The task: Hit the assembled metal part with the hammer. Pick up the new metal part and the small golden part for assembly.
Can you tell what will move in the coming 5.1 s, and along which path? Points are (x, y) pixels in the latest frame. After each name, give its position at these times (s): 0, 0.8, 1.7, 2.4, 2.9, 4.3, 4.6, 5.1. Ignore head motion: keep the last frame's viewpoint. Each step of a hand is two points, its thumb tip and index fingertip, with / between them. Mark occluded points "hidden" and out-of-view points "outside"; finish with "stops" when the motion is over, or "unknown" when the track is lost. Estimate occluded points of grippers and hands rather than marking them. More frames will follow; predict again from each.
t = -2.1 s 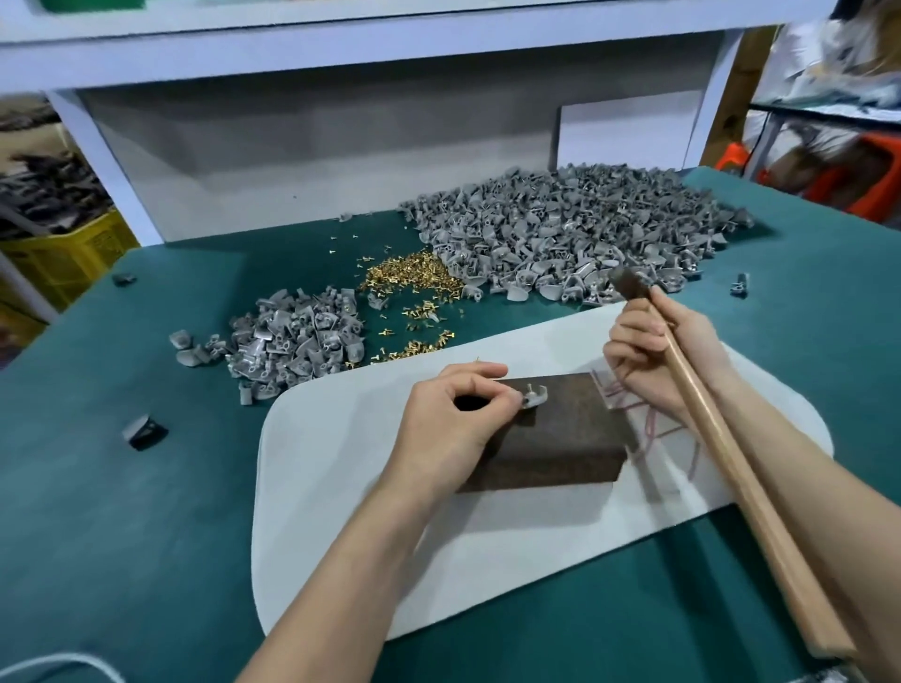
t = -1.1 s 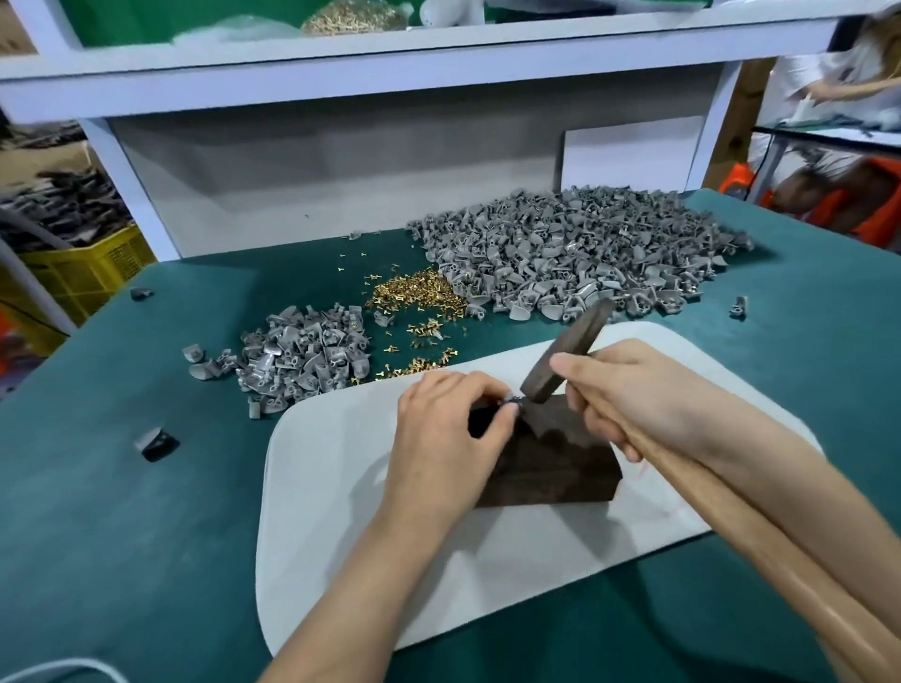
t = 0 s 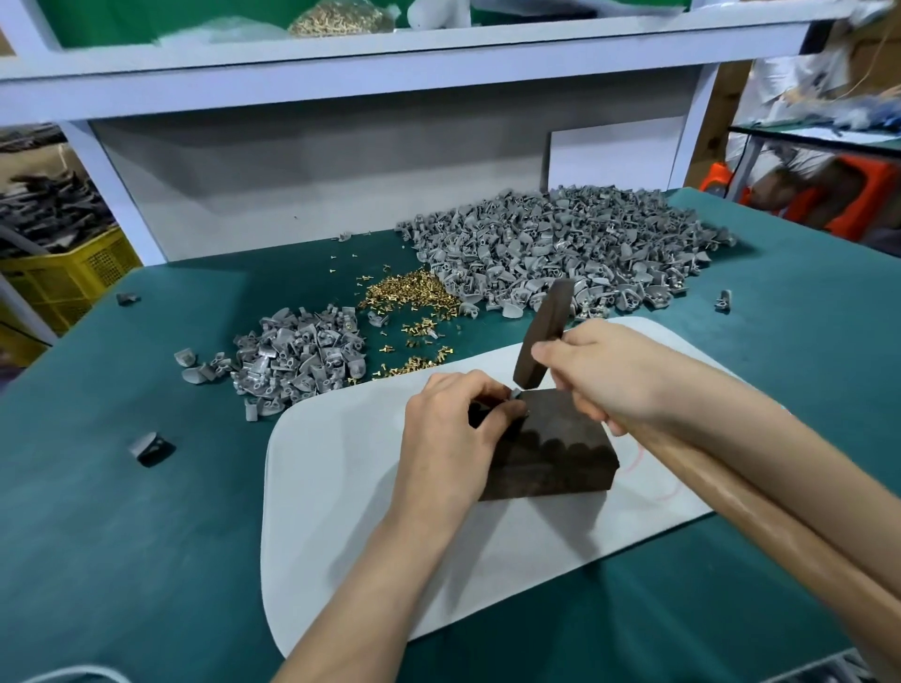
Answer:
wooden-handled hammer: (725, 493) (732, 482) (716, 509) (720, 498) (714, 435) (708, 438) (694, 440) (685, 447)
left hand: (519, 399)/(511, 397) (507, 409)/(513, 408) (505, 412)/(509, 412) (504, 408)/(510, 413) (500, 403)/(504, 411) (421, 328)/(429, 336) (417, 335)/(422, 339) (421, 332)/(417, 330)
right hand: (533, 342)/(560, 380) (548, 339)/(581, 385) (533, 339)/(570, 390) (544, 322)/(568, 368) (606, 313)/(610, 341) (592, 320)/(599, 340) stops

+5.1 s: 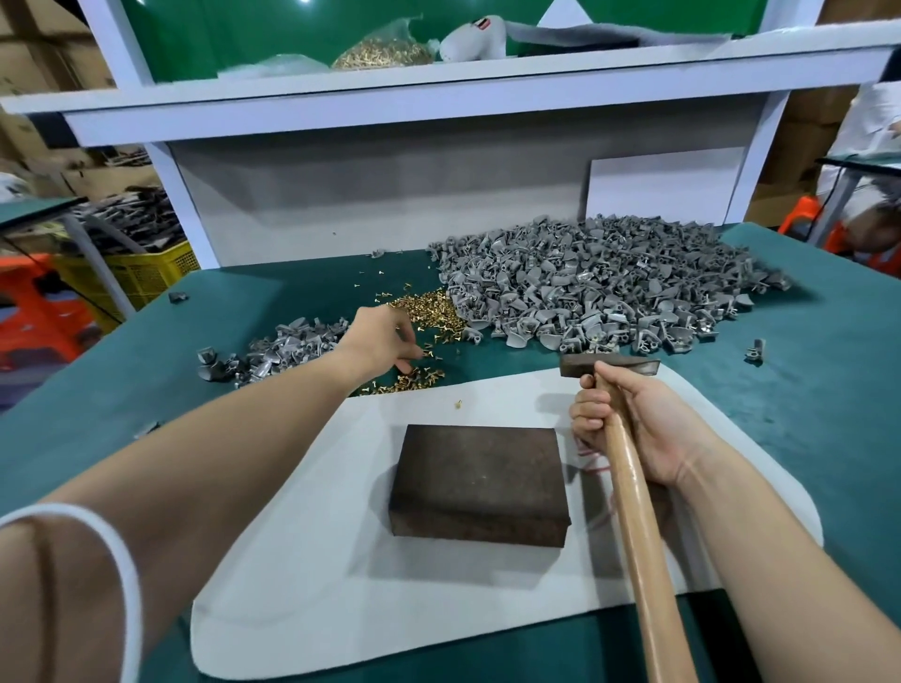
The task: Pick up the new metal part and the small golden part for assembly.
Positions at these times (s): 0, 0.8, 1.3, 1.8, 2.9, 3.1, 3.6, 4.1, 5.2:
wooden-handled hammer: (638, 514) (628, 512) (628, 515) (603, 563) stops
small grey metal part: hidden hidden hidden (500, 398) (484, 449) stops
small golden pin: hidden hidden hidden hidden hidden hidden hidden (486, 429) (506, 419)
left hand: (418, 353)/(413, 351) (403, 327)/(412, 315) (336, 378)/(333, 391) (483, 408)/(495, 400) (461, 408)/(454, 413) (473, 412)/(469, 393) (479, 424)/(478, 349) (475, 427)/(490, 363) (476, 430)/(486, 392)
right hand: (586, 363)/(587, 381) (584, 363)/(587, 381) (581, 370)/(580, 390) (602, 345)/(619, 380) (527, 424)/(487, 426) (494, 410)/(477, 404) (474, 431)/(461, 423) (493, 431)/(491, 427) (505, 422)/(508, 424)

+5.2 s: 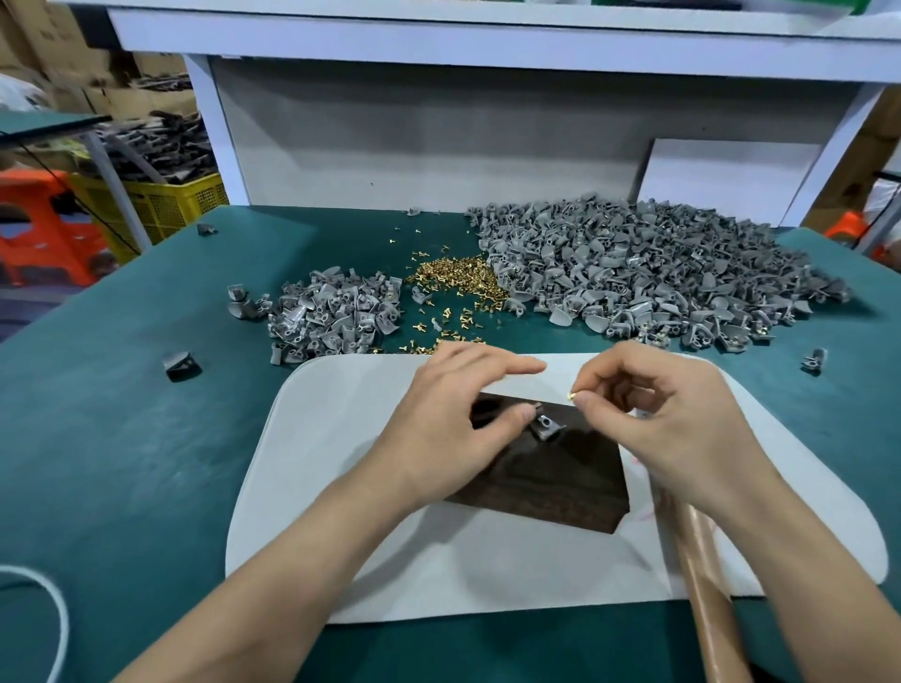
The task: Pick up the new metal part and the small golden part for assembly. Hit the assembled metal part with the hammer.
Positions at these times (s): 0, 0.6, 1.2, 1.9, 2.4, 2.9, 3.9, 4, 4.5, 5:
wooden-handled hammer: (695, 549) (695, 549) (695, 549) (695, 549) (695, 549) (695, 549) (695, 549) (695, 549) (692, 536) (805, 545)
small grey metal part: (545, 425) (542, 390) (552, 365) (551, 374) (552, 382) (558, 389) (563, 391) (555, 384) (532, 363) (529, 419)
small golden pin: (572, 396) (553, 393) (561, 371) (561, 379) (560, 389) (566, 395) (575, 392) (568, 386) (538, 360) (528, 413)
left hand: (535, 403)/(549, 365) (550, 402)/(553, 385) (563, 395)/(554, 346) (567, 408)/(546, 370) (562, 415)/(543, 379) (562, 425)/(553, 386) (569, 421)/(552, 381) (567, 416)/(547, 375) (533, 373)/(521, 346) (523, 415)/(519, 410)
right hand: (568, 399)/(576, 401) (548, 402)/(545, 396) (554, 381)/(562, 374) (559, 384)/(562, 382) (556, 395)/(564, 398) (564, 402)/(564, 408) (595, 379)/(586, 402) (626, 359)/(608, 383) (645, 391)/(687, 423) (673, 405)/(668, 397)

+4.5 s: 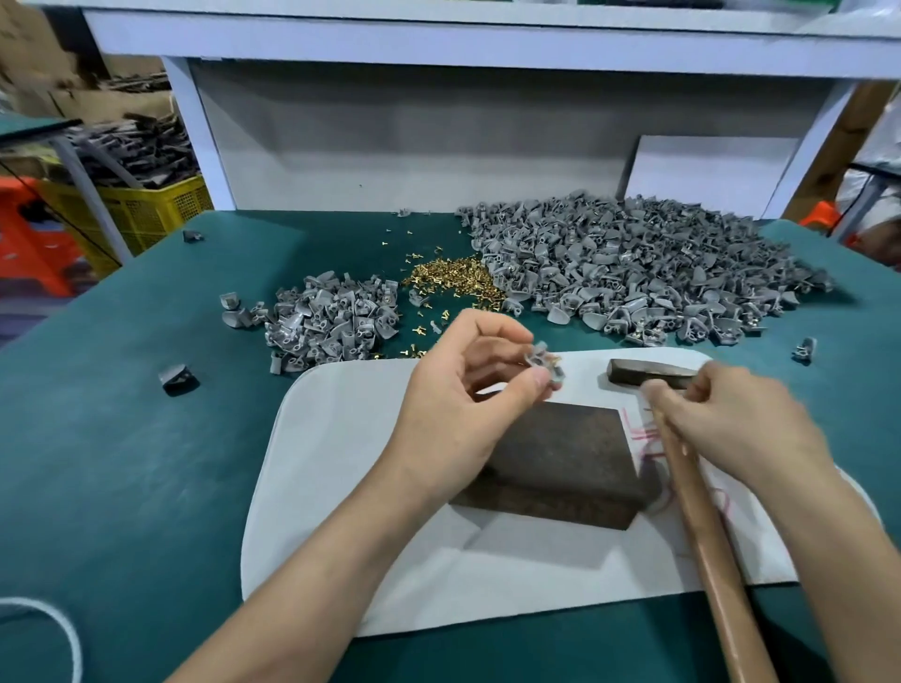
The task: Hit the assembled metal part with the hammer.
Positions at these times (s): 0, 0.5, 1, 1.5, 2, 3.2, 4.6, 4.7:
wooden-handled hammer: (704, 528) (818, 533) (833, 557) (792, 610) (787, 622) (762, 615) (784, 578) (751, 590)
small grey metal part: (545, 365) (540, 419) (539, 421) (535, 422) (541, 420) (538, 420) (546, 418) (547, 420)
small golden pin: (550, 362) (538, 413) (540, 414) (541, 414) (542, 414) hidden (546, 411) (548, 414)
left hand: (545, 375)/(533, 348) (533, 416)/(529, 411) (524, 422)/(524, 418) (523, 424)/(523, 423) (527, 421)/(526, 423) (524, 419)/(529, 421) (532, 414)/(532, 422) (532, 415)/(531, 422)
right hand: (648, 386)/(691, 417) (678, 399)/(672, 392) (592, 351)/(605, 390) (581, 354)/(612, 418) (575, 354)/(605, 397) (599, 348)/(610, 396) (624, 393)/(638, 437) (634, 392)/(674, 435)

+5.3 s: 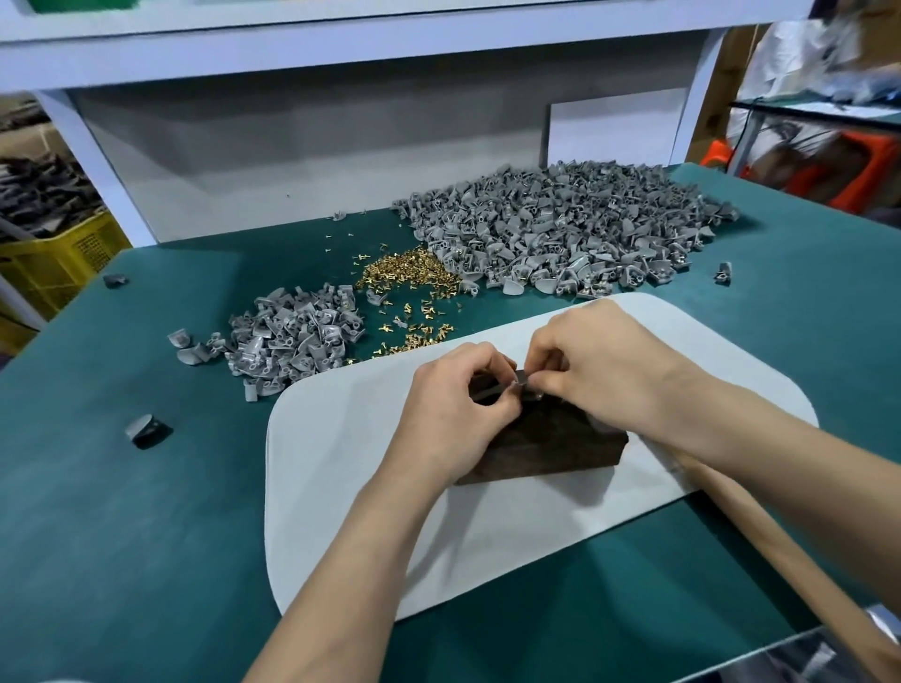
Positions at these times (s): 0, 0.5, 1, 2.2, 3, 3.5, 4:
wooden-handled hammer: (732, 500) (732, 500) (732, 500) (739, 463) (708, 507) (720, 492) (711, 441)
right hand: (521, 371)/(516, 371) (528, 356)/(521, 357) (530, 362)/(517, 370) (540, 332)/(570, 363) (524, 337)/(538, 341) (525, 330)/(547, 338) (601, 260)/(608, 290)

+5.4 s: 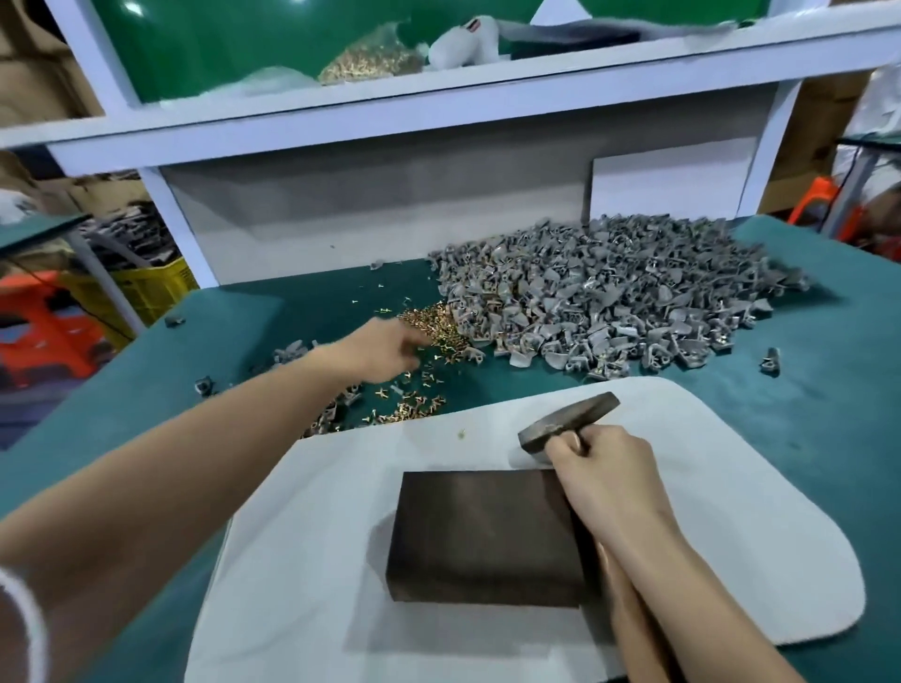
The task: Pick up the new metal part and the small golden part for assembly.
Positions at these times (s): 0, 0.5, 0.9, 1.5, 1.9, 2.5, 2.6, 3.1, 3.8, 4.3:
wooden-handled hammer: (624, 591) (620, 589) (624, 606) (634, 639) stops
small grey metal part: hidden hidden hidden hidden (367, 405) (472, 472) (473, 464) (491, 505) (479, 506) (479, 506)
left hand: (417, 365)/(430, 343) (394, 359)/(418, 355) (324, 408)/(347, 383) (318, 399)/(343, 398) (362, 382)/(379, 358) (468, 454)/(464, 417) (460, 450)/(446, 419) (454, 458)/(453, 449) (470, 473)/(467, 459) (473, 472)/(483, 472)
right hand: (561, 434)/(575, 473) (563, 433)/(583, 474) (566, 427)/(576, 461) (600, 413)/(600, 433) (584, 406)/(582, 427) (461, 497)/(466, 462) (468, 495)/(472, 461) (483, 495)/(469, 468) (477, 473)/(474, 475) (483, 482)/(482, 479)

